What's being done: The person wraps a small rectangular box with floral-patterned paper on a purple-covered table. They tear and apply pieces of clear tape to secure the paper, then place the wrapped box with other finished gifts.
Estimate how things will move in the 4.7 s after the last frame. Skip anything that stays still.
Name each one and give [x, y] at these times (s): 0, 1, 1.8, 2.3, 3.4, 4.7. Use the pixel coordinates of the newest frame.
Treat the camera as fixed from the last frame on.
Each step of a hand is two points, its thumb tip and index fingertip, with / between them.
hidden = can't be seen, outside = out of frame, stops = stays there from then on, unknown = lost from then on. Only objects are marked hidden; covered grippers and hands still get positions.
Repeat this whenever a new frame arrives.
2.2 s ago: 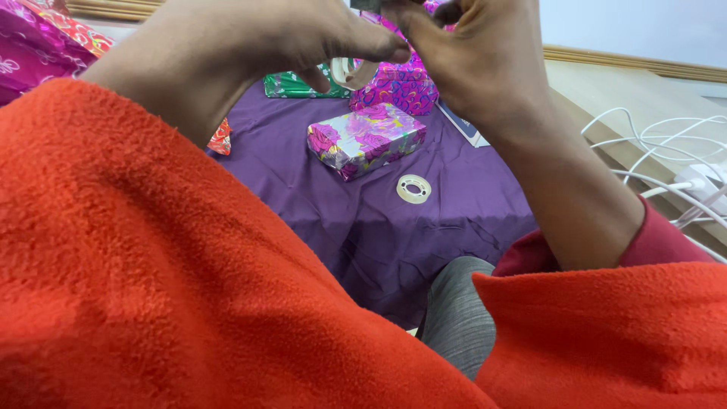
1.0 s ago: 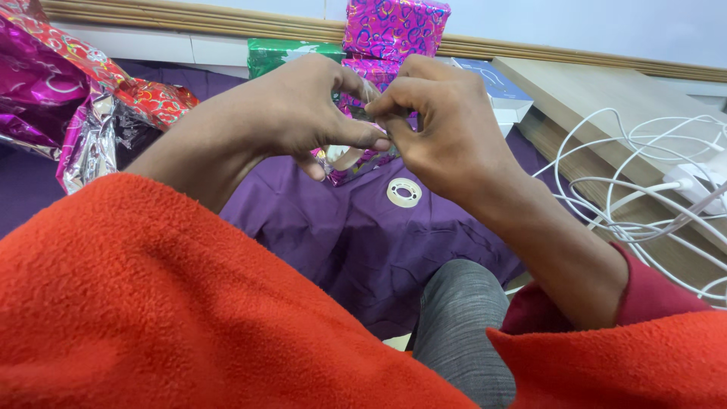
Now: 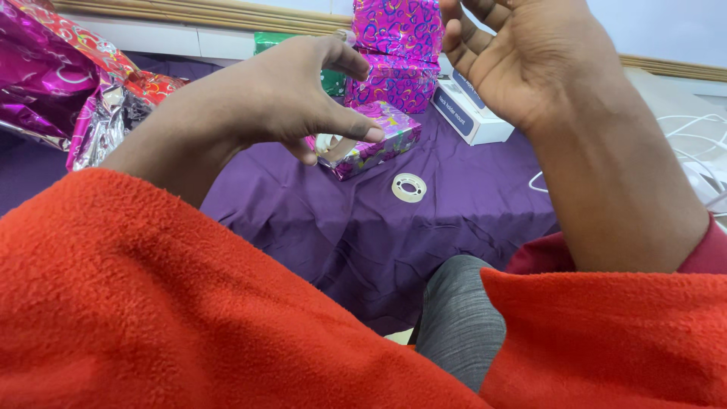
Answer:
clear tape roll: [332, 147] [333, 148] [343, 156] [360, 169] [342, 195] [223, 148]
small metal razor blade: hidden outside [449, 178] hidden hidden hidden
strip of clear tape: [351, 40] [347, 49] [361, 68] [384, 57] [361, 93] [346, 121]
left hand: [377, 138]/[358, 72] [382, 143]/[356, 77] [390, 155]/[366, 87] [393, 171]/[377, 77] [381, 186]/[350, 88] [256, 168]/[226, 131]
right hand: outside outside [446, 174]/[454, 168] [400, 54]/[368, 87] [375, 100]/[366, 97] [354, 112]/[345, 118]

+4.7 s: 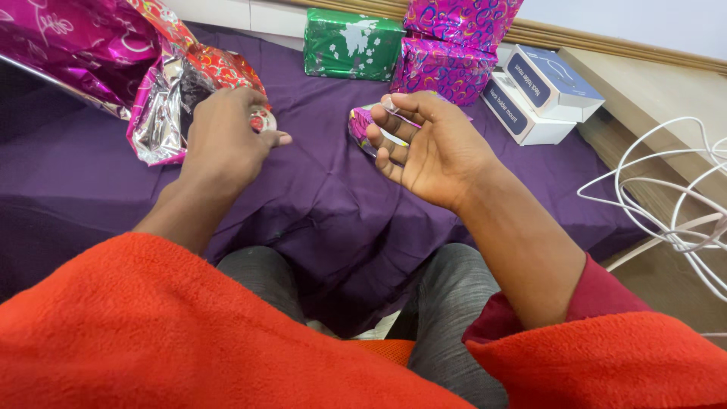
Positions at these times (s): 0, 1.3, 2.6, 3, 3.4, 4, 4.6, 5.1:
clear tape roll: [261, 120] [231, 141] stops
strip of clear tape: [389, 103] [418, 86] [406, 90] [427, 86] [439, 81] [401, 102] [466, 3] outside
left hand: [287, 143]/[260, 102] [413, 78]/[415, 88] [397, 79]/[413, 100] [422, 80]/[412, 86] [439, 81]/[388, 82] [423, 122]/[368, 67] [394, 9]/outside [430, 36]/outside
right hand: [399, 94]/[386, 100] [435, 81]/[423, 71] [429, 87]/[423, 88] [447, 74]/[433, 79] [461, 43]/[431, 75] [426, 91]/[420, 99] outside/[452, 13] outside

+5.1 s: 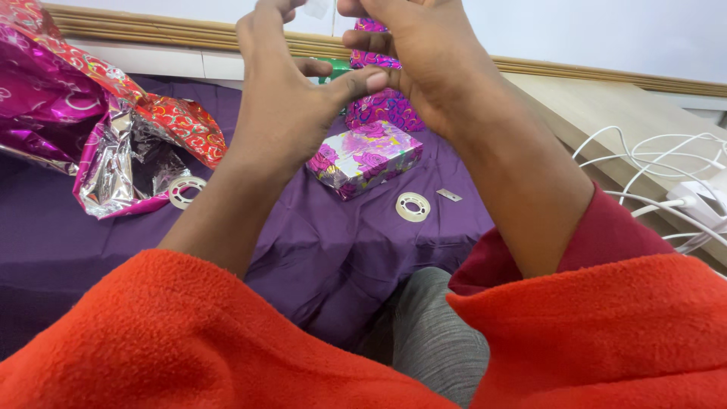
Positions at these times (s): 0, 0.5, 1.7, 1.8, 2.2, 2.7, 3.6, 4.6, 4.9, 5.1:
strip of clear tape: [318, 8] [334, 24] [372, 97] [372, 99] [373, 108] [365, 105] [384, 112] [383, 115] [388, 118] [400, 121]
left hand: [379, 77]/outside [382, 106]/[323, 8] [366, 94]/[364, 105] [366, 97]/[363, 107] [369, 102]/[362, 110] [363, 104]/[352, 112] [376, 115]/[369, 141] [373, 115]/[369, 112] [373, 114]/[362, 99] [390, 129]/[384, 110]
right hand: outside [348, 10]/[351, 28] [381, 93]/[380, 94] [380, 98]/[382, 97] [374, 108]/[379, 106] [386, 116]/[369, 106] [385, 111]/[382, 115] [395, 103]/[395, 109] [409, 108]/[403, 116] [419, 108]/[409, 113]

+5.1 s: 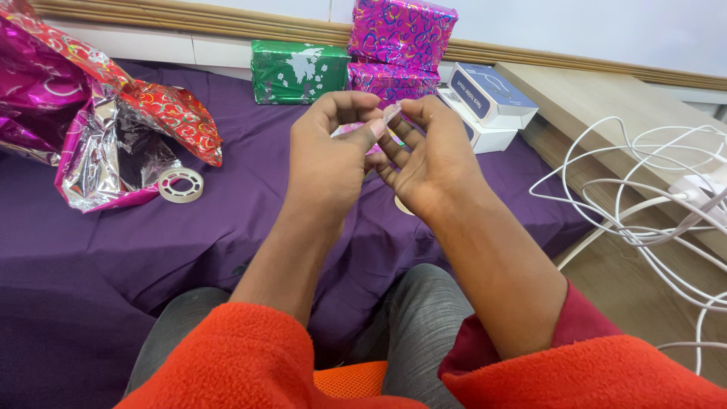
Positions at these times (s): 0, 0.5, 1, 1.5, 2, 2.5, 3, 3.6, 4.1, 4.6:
strip of clear tape: [390, 114] [395, 59] [400, 21] [322, 31] [326, 45] [346, 84] [320, 100] [300, 100] [325, 107] [290, 79]
left hand: [380, 122]/[374, 103] [390, 87]/[387, 85] [321, 81]/[320, 84] [337, 78]/[334, 77] [337, 103]/[326, 79] [337, 93]/[323, 78] [325, 111]/[319, 95] [312, 98]/[302, 94] [337, 89]/[323, 74] [340, 88]/[337, 94]
right hand: [409, 101]/[399, 106] [402, 54]/[403, 54] [407, 15]/[410, 11] [336, 40]/outside [325, 47]/[332, 37] [334, 36]/[341, 65] [331, 101]/[332, 92] [304, 97]/[309, 103] [320, 69]/[327, 112] [312, 93]/[319, 125]

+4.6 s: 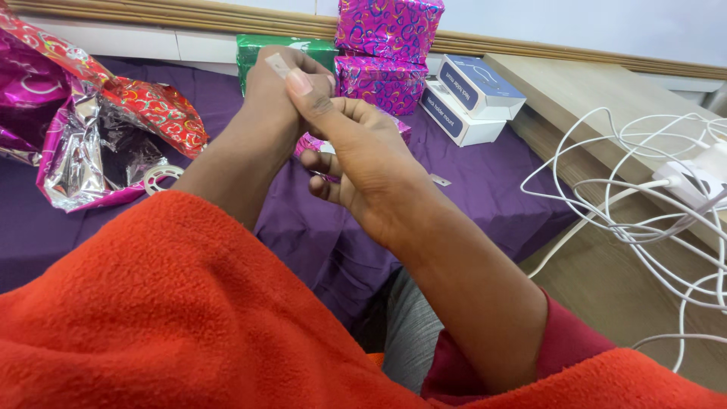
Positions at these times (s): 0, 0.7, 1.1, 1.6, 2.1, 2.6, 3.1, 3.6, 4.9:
floral wrapped box: [329, 143] [359, 141] [367, 134] [355, 131] [352, 133] [340, 133] [313, 69] [350, 93] [356, 113]
strip of clear tape: [281, 67] [292, 132] [319, 153] [315, 162] [305, 159] [285, 148] [301, 122] [288, 81] [319, 117]
left hand: [332, 76]/[330, 82] [333, 122]/[313, 114] [345, 147]/[317, 124] [341, 155]/[315, 135] [337, 152]/[312, 144] [330, 132]/[300, 144] [339, 71]/[290, 83] [331, 41]/outside [336, 94]/[342, 59]
right hand: [303, 80]/[311, 114] [390, 141]/[408, 132] [369, 168]/[387, 155] [363, 152]/[394, 138] [372, 132]/[401, 131] [360, 127]/[378, 130] [363, 79]/[372, 89] [361, 60]/[367, 23] [324, 128]/[329, 130]

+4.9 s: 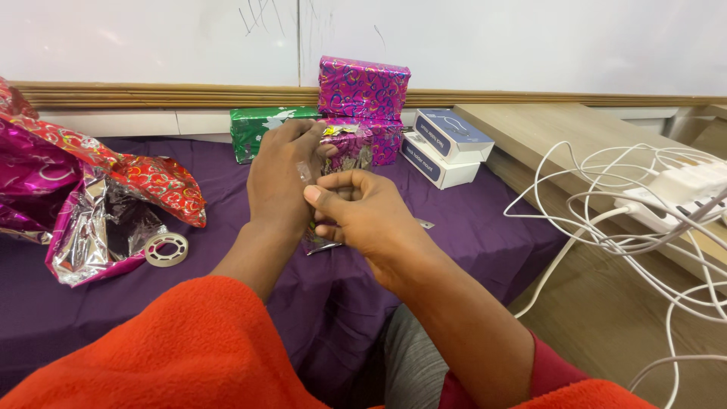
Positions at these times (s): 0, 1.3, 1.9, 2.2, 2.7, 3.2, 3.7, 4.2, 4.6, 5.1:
floral wrapped box: [337, 170] [334, 194] [336, 191] [338, 196] [332, 195] [330, 201] [327, 203] [327, 202] [329, 199] [333, 197]
strip of clear tape: [306, 176] [332, 147] [340, 111] [341, 105] [335, 106] [355, 130] [352, 129] [355, 130] [352, 131] [358, 130]
left hand: [320, 154]/[322, 123] [325, 149]/[323, 123] [338, 150]/[325, 131] [334, 148]/[322, 138] [316, 114]/[311, 126] [343, 118]/[325, 133] [336, 114]/[323, 122] [348, 121]/[329, 135] [330, 110]/[313, 131] [337, 114]/[318, 134]
right hand: [309, 187]/[315, 187] [336, 149]/[334, 159] [346, 108]/[342, 116] [342, 103]/[345, 111] [334, 109]/[342, 130] [339, 133]/[345, 152] [336, 136]/[348, 155] [338, 135]/[350, 159] [333, 145]/[340, 162] [341, 147]/[350, 162]

